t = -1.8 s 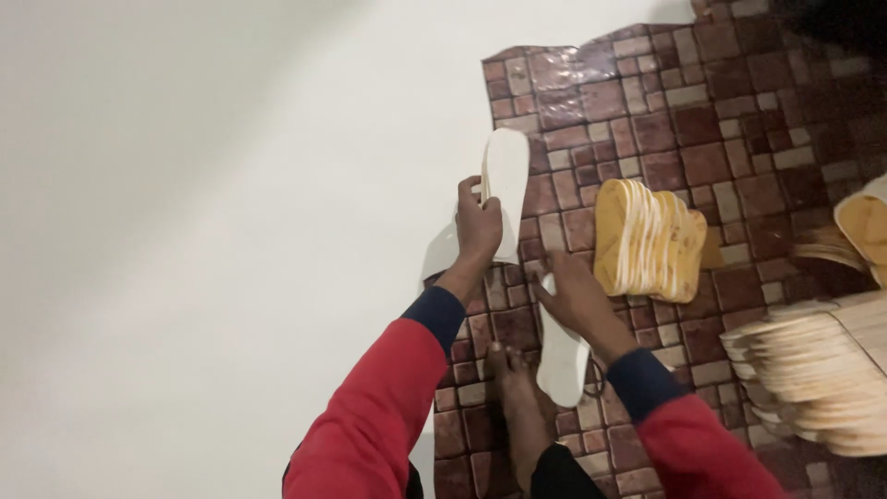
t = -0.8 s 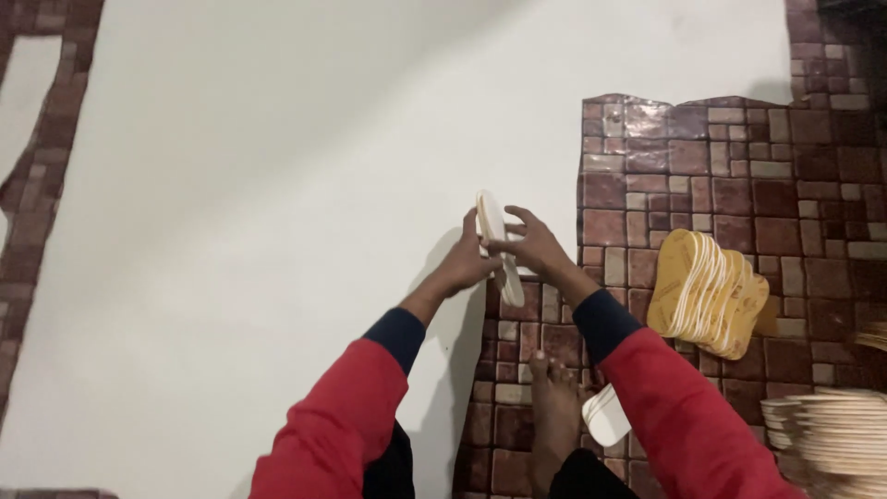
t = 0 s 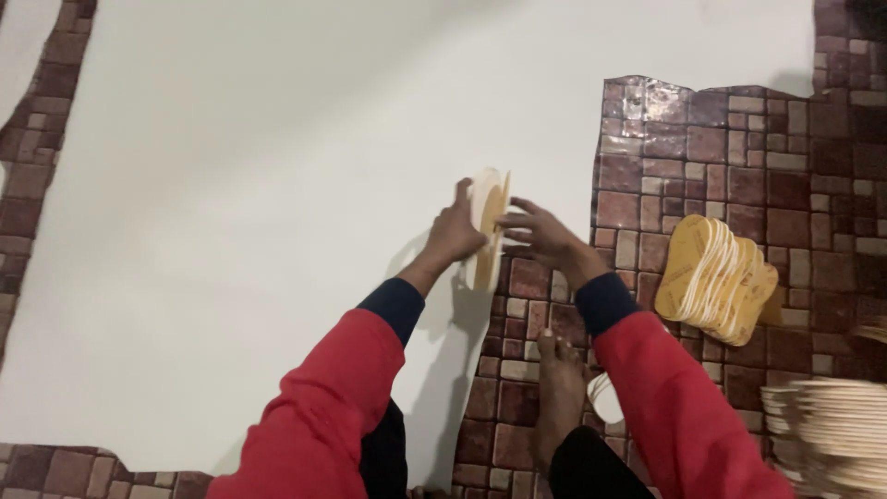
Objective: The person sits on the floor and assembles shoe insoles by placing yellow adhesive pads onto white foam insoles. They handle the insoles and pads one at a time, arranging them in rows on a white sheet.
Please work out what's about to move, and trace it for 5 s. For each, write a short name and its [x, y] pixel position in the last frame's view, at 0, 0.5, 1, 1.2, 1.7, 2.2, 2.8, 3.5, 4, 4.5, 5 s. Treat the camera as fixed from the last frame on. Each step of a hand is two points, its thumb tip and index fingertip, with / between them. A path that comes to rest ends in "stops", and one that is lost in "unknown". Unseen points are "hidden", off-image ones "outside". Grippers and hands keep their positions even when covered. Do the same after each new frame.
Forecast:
yellow-backed insole: [496, 229] [562, 216] [540, 218] [538, 225] [532, 236] [531, 235] [531, 233] [531, 234] [533, 233] [524, 231] [535, 231]
yellow-backed insole: [480, 222] [448, 250] [436, 246] [436, 246] [436, 246] [436, 246] [436, 246] [436, 246] [436, 246] [444, 232] [535, 191]
left hand: [481, 241]/[471, 180] [453, 232]/[436, 197] [496, 222]/[491, 215] [492, 233]/[483, 219] [483, 237]/[480, 227] [484, 238]/[480, 227] [480, 241]/[482, 226] [479, 242]/[482, 228] [484, 229]/[484, 217] [463, 218]/[455, 168] [492, 187]/[482, 182]
right hand: [501, 215]/[505, 198] [583, 177]/[581, 185] [581, 229]/[599, 204] [575, 246]/[594, 206] [574, 259]/[577, 234] [577, 255]/[576, 235] [576, 254]/[577, 234] [577, 254]/[575, 235] [582, 243]/[575, 237] [525, 228]/[533, 201] [583, 191]/[593, 178]

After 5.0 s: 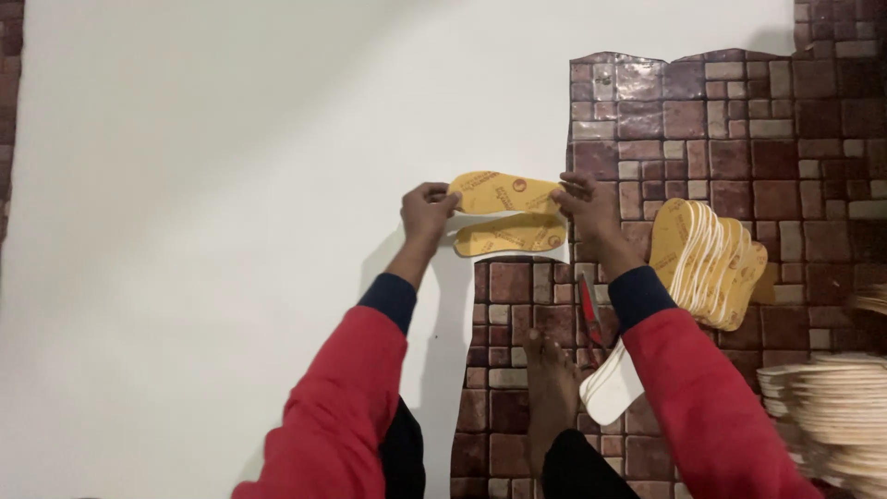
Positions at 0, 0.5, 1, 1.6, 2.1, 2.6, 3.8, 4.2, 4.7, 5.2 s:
yellow-backed insole: hidden [401, 256] [401, 256] [401, 256] [401, 256] [417, 251] [502, 148] stops
left hand: [459, 194]/[449, 188] [462, 200]/[455, 191] [460, 200]/[454, 190] [458, 201]/[452, 190] [459, 201]/[454, 191] [425, 242]/[414, 201] [452, 160]/[445, 149] stops
right hand: [553, 190]/[563, 173] [554, 200]/[553, 181] [553, 203]/[561, 178] [553, 204]/[554, 188] [554, 203]/[553, 188] [541, 203]/[535, 176] [556, 163]/[548, 143] stops

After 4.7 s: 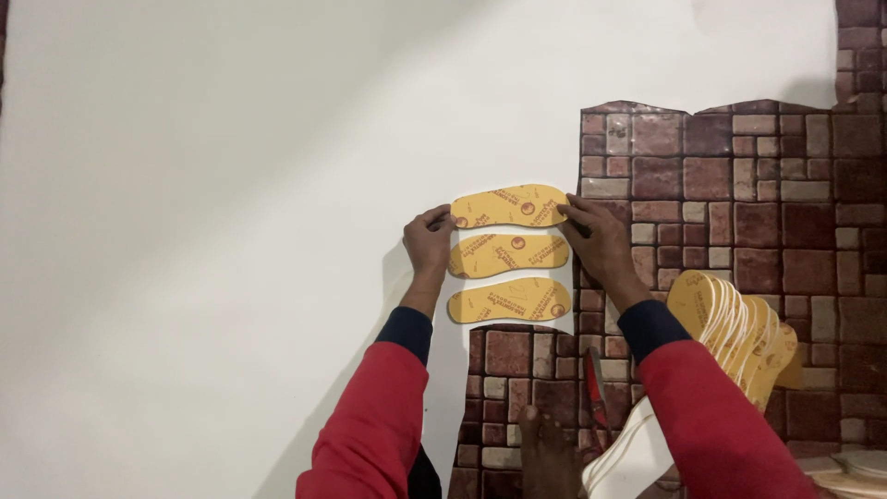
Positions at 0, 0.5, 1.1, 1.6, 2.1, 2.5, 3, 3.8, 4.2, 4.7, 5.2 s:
yellow-backed insole: hidden hidden [406, 315] [452, 267] [516, 206] [514, 162] stops
left hand: [454, 219]/[448, 207] [452, 218]/[447, 206] [428, 304]/[404, 259] [428, 231]/[422, 208] [454, 217]/[450, 205] [459, 172]/[453, 157] [464, 165]/[456, 153] [462, 163]/[455, 152] [462, 165]/[457, 154] [552, 233]/[538, 209] [699, 372]/[672, 299]
right hand: [561, 226]/[557, 207] [561, 224]/[559, 204] [554, 251]/[547, 223] [473, 312]/[483, 286] [550, 222]/[569, 198] [564, 179]/[559, 158] [566, 174]/[565, 154] [567, 169]/[564, 151] [566, 174]/[563, 157] [639, 243]/[643, 221] [720, 296]/[716, 266]

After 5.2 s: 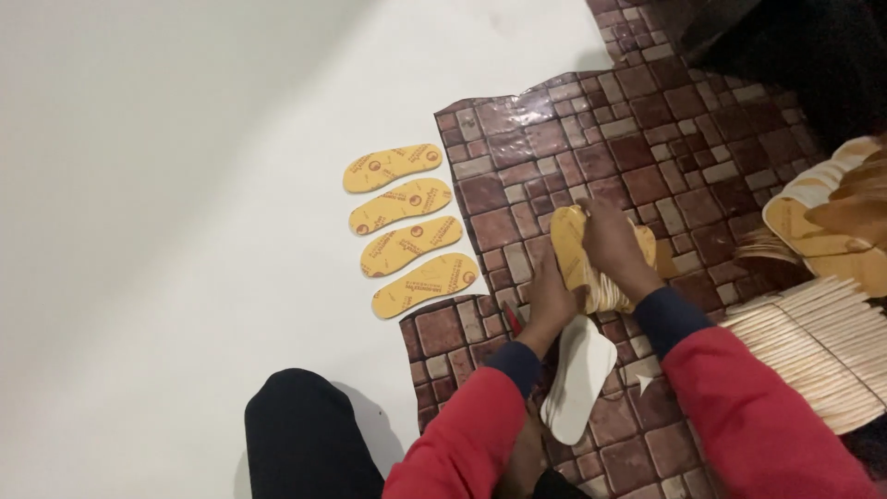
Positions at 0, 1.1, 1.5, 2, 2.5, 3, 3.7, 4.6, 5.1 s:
yellow-backed insole: hidden hidden hidden hidden hidden hidden [405, 251] [427, 224] [403, 209]
yellow-backed insole: hidden hidden [576, 250] [576, 252] [542, 257] [462, 255] [459, 224] [473, 251] [473, 251]
thin bunch of white insoles: hidden [560, 247] [557, 253] [563, 251] [531, 253] [447, 254] [408, 256] [420, 251] [416, 283]
left hand: [592, 284]/[552, 235] [580, 282]/[551, 254] [588, 289]/[556, 274] [599, 289]/[556, 260] [556, 272]/[527, 254] [456, 279]/[446, 258] [413, 275]/[407, 259] [419, 275]/[402, 245] [398, 244]/[393, 239]
right hand: [588, 222]/[576, 200] [582, 248]/[577, 229] [599, 243]/[588, 213] [595, 249]/[590, 211] [591, 242]/[581, 229] [459, 248]/[469, 212] [435, 222]/[448, 228] [427, 205]/[419, 209] [413, 194]/[431, 173]

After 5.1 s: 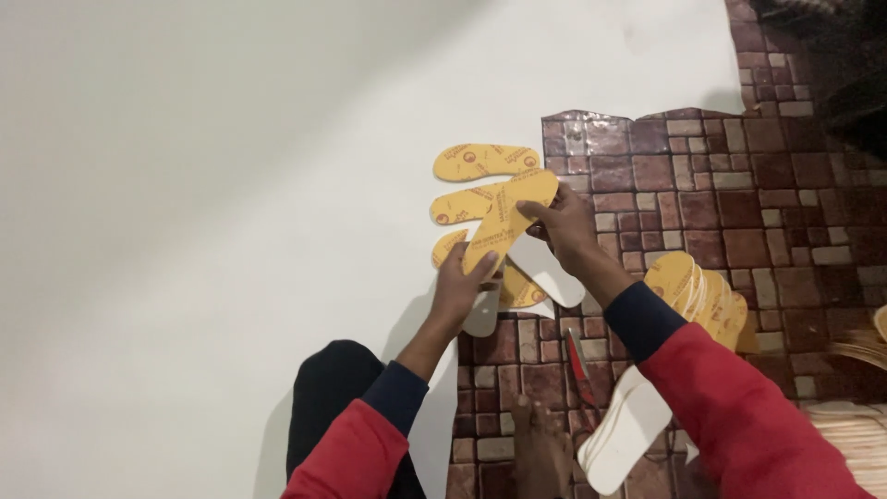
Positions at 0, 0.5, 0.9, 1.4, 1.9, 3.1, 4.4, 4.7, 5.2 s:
yellow-backed insole: [509, 219] [477, 189] [477, 130] [484, 125] stops
yellow-backed insole: [546, 268] [546, 268] [546, 268] [546, 268] [546, 268] [536, 263] [480, 267] [485, 258] [414, 231]
thin bunch of white insoles: [484, 298] [484, 298] [484, 298] [484, 298] [484, 298] [482, 280] [469, 272] [476, 263] [398, 232]
left hand: [488, 251]/[478, 243] [439, 198]/[421, 192] [432, 132]/[422, 126] [441, 121]/[434, 110] [440, 122]/[433, 110] [498, 255]/[458, 225] [465, 241]/[449, 247] [271, 315]/[281, 316] [268, 382]/[241, 360]
right hand: [515, 204]/[535, 185] [522, 198]/[522, 171] [527, 134]/[523, 120] [527, 132]/[528, 116] [526, 129]/[527, 115] [529, 250]/[538, 203] [478, 308]/[482, 257] [484, 292]/[487, 245] [412, 258]/[408, 215]

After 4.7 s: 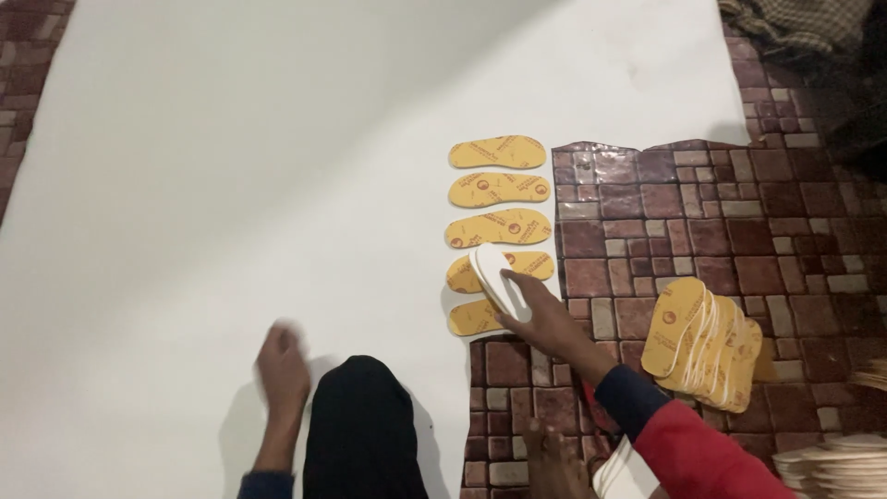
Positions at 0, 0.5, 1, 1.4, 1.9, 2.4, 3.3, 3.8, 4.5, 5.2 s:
yellow-backed insole: [499, 283] [428, 254] [351, 267] [352, 350] [442, 399] [497, 432] outside outside outside outside
thin bunch of white insoles: [489, 287] [413, 255] [325, 266] [320, 363] [418, 422] [476, 465] outside stops
left hand: [291, 334]/[300, 336] [285, 400]/[260, 378] [282, 403]/[256, 377] [276, 409]/[249, 385] [279, 412]/[253, 390] [381, 441]/[382, 403] outside outside outside outside
right hand: [497, 315]/[501, 270] [427, 282]/[424, 240] [338, 300]/[346, 254] [332, 402]/[341, 349] [425, 452]/[440, 405] [480, 487]/[495, 442] outside outside outside outside

